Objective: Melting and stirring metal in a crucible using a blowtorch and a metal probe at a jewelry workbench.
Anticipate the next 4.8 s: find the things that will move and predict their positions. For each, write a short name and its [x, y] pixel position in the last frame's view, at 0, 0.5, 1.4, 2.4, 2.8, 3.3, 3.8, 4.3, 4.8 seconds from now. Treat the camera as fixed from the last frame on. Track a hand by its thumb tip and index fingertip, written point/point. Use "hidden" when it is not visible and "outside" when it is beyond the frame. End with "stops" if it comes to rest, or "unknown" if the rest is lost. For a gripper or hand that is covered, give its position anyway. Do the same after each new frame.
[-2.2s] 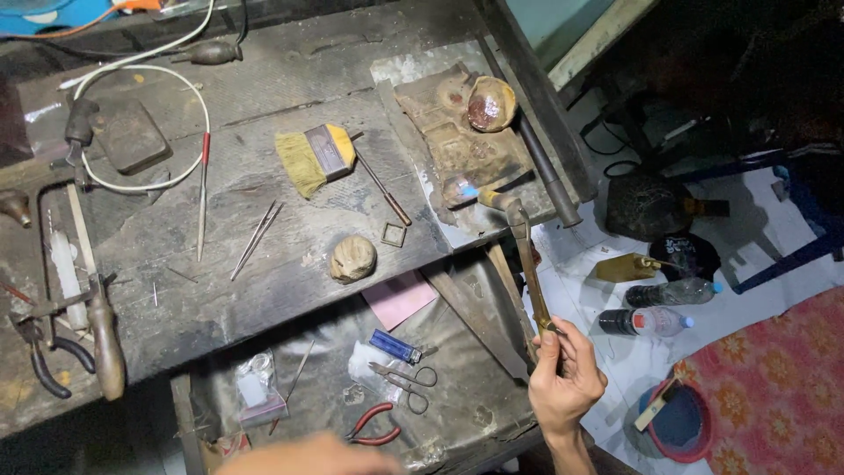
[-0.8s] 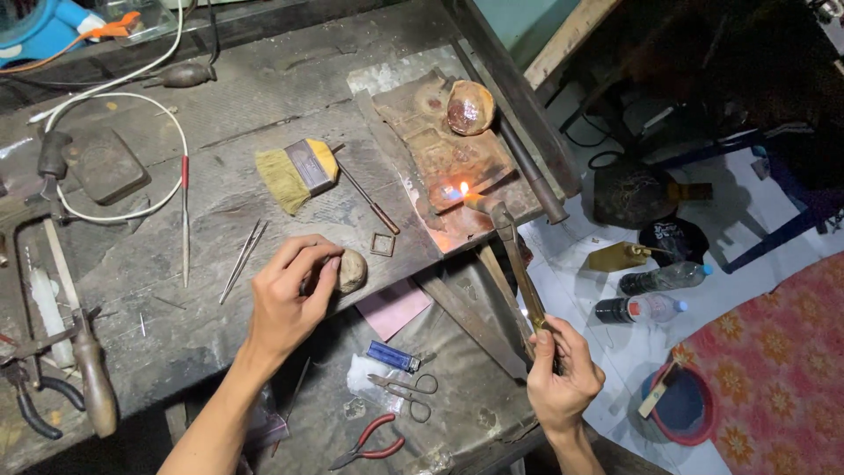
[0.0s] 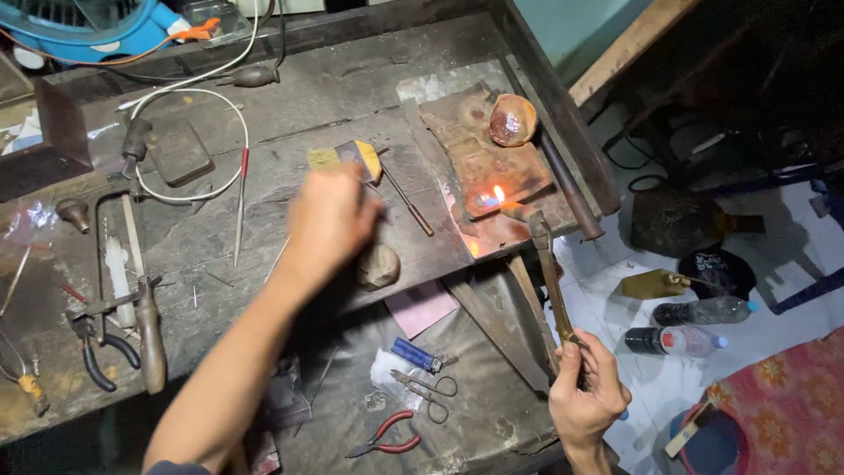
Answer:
left hand: [375, 204]/[357, 191] [274, 125]/[255, 79] [347, 235]/[344, 225] [346, 237]/[344, 228] stops

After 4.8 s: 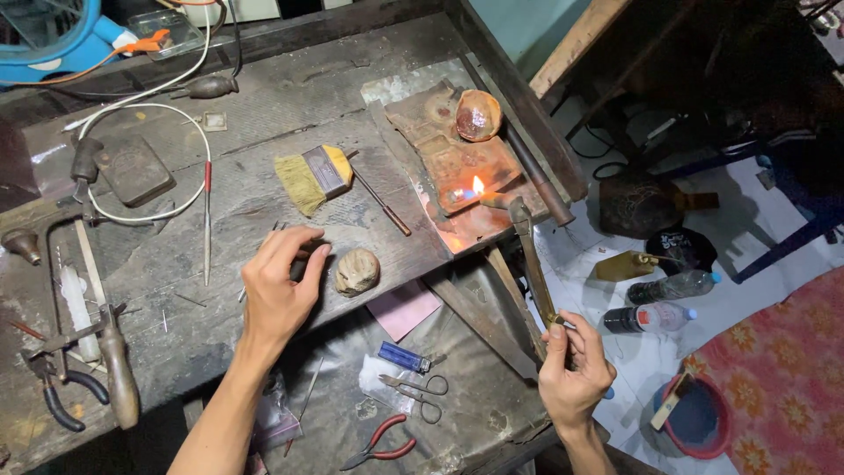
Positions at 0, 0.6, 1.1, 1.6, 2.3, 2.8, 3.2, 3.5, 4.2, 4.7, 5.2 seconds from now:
left hand: [324, 245]/[322, 237] [323, 245]/[321, 240] [322, 245]/[321, 241] [323, 245]/[322, 241] [323, 245]/[323, 242] [311, 246]/[304, 254] [318, 245]/[291, 284] [304, 242]/[303, 235] [300, 242]/[301, 228] [297, 243]/[302, 228] [293, 246]/[304, 231]

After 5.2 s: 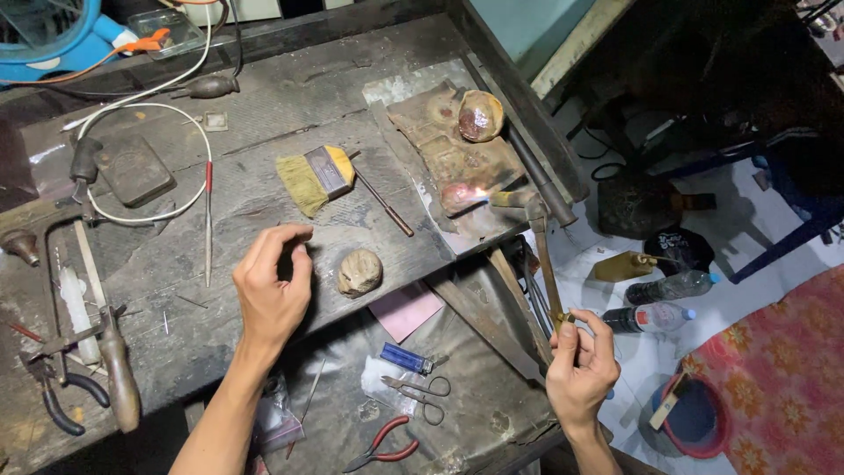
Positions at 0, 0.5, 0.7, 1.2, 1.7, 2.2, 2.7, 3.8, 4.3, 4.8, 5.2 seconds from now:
metal probe with brown handle: [382, 201] [382, 201] [382, 201] [382, 201] [343, 198] [325, 215] stops
left hand: [296, 247]/[307, 232] [294, 247]/[304, 228] [305, 240]/[304, 228] [376, 247]/[374, 229] [382, 240]/[353, 251] [390, 342]/[403, 323] [381, 365]/[437, 342] [392, 360]/[424, 336] [359, 367]/[417, 340] [390, 366]/[415, 343] [384, 374]/[405, 352]

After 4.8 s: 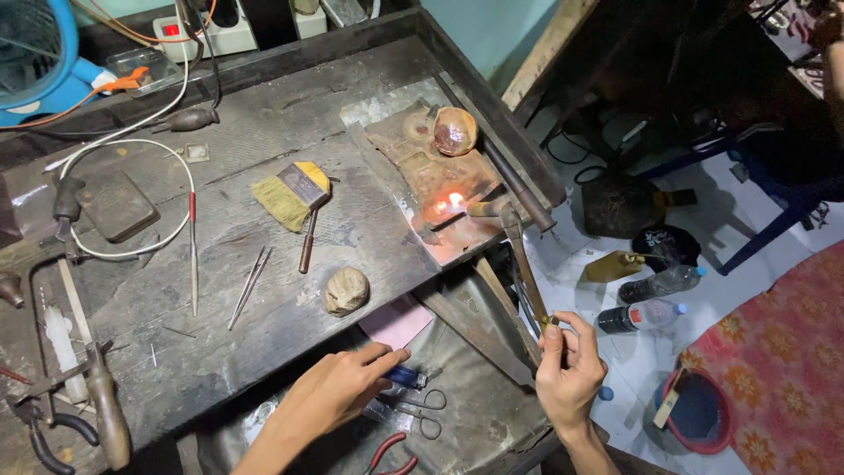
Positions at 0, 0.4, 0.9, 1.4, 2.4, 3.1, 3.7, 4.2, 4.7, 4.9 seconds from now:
left hand: [381, 381]/[405, 356] [376, 390]/[396, 366] [375, 384]/[396, 361] [369, 379]/[393, 357] [365, 373]/[388, 352] [366, 371]/[389, 350] [363, 372]/[388, 351] [359, 373]/[388, 349] [353, 377]/[386, 349] [361, 372]/[386, 350]

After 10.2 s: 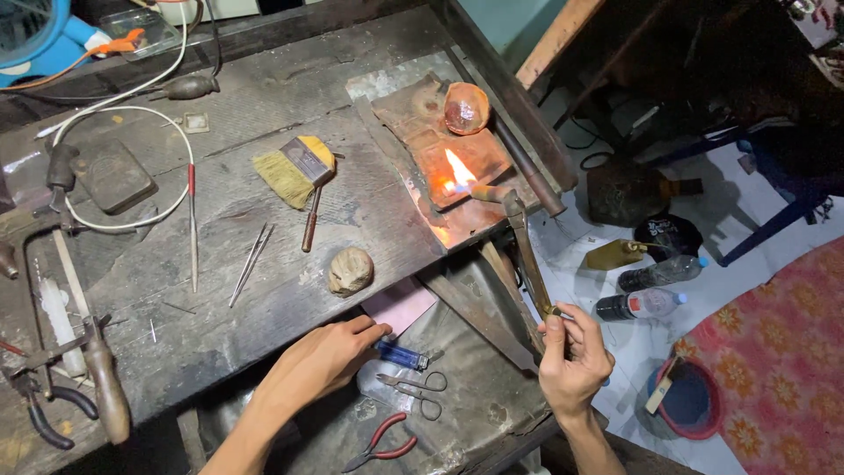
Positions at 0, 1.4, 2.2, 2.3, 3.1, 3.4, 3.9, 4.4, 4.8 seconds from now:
left hand: [365, 353]/[387, 335] [363, 354]/[387, 334] [360, 355]/[387, 332] [359, 355]/[388, 334] [362, 354]/[388, 334] [364, 354]/[389, 334] [348, 364]/[384, 333] [346, 368]/[385, 332] [359, 355]/[388, 333]

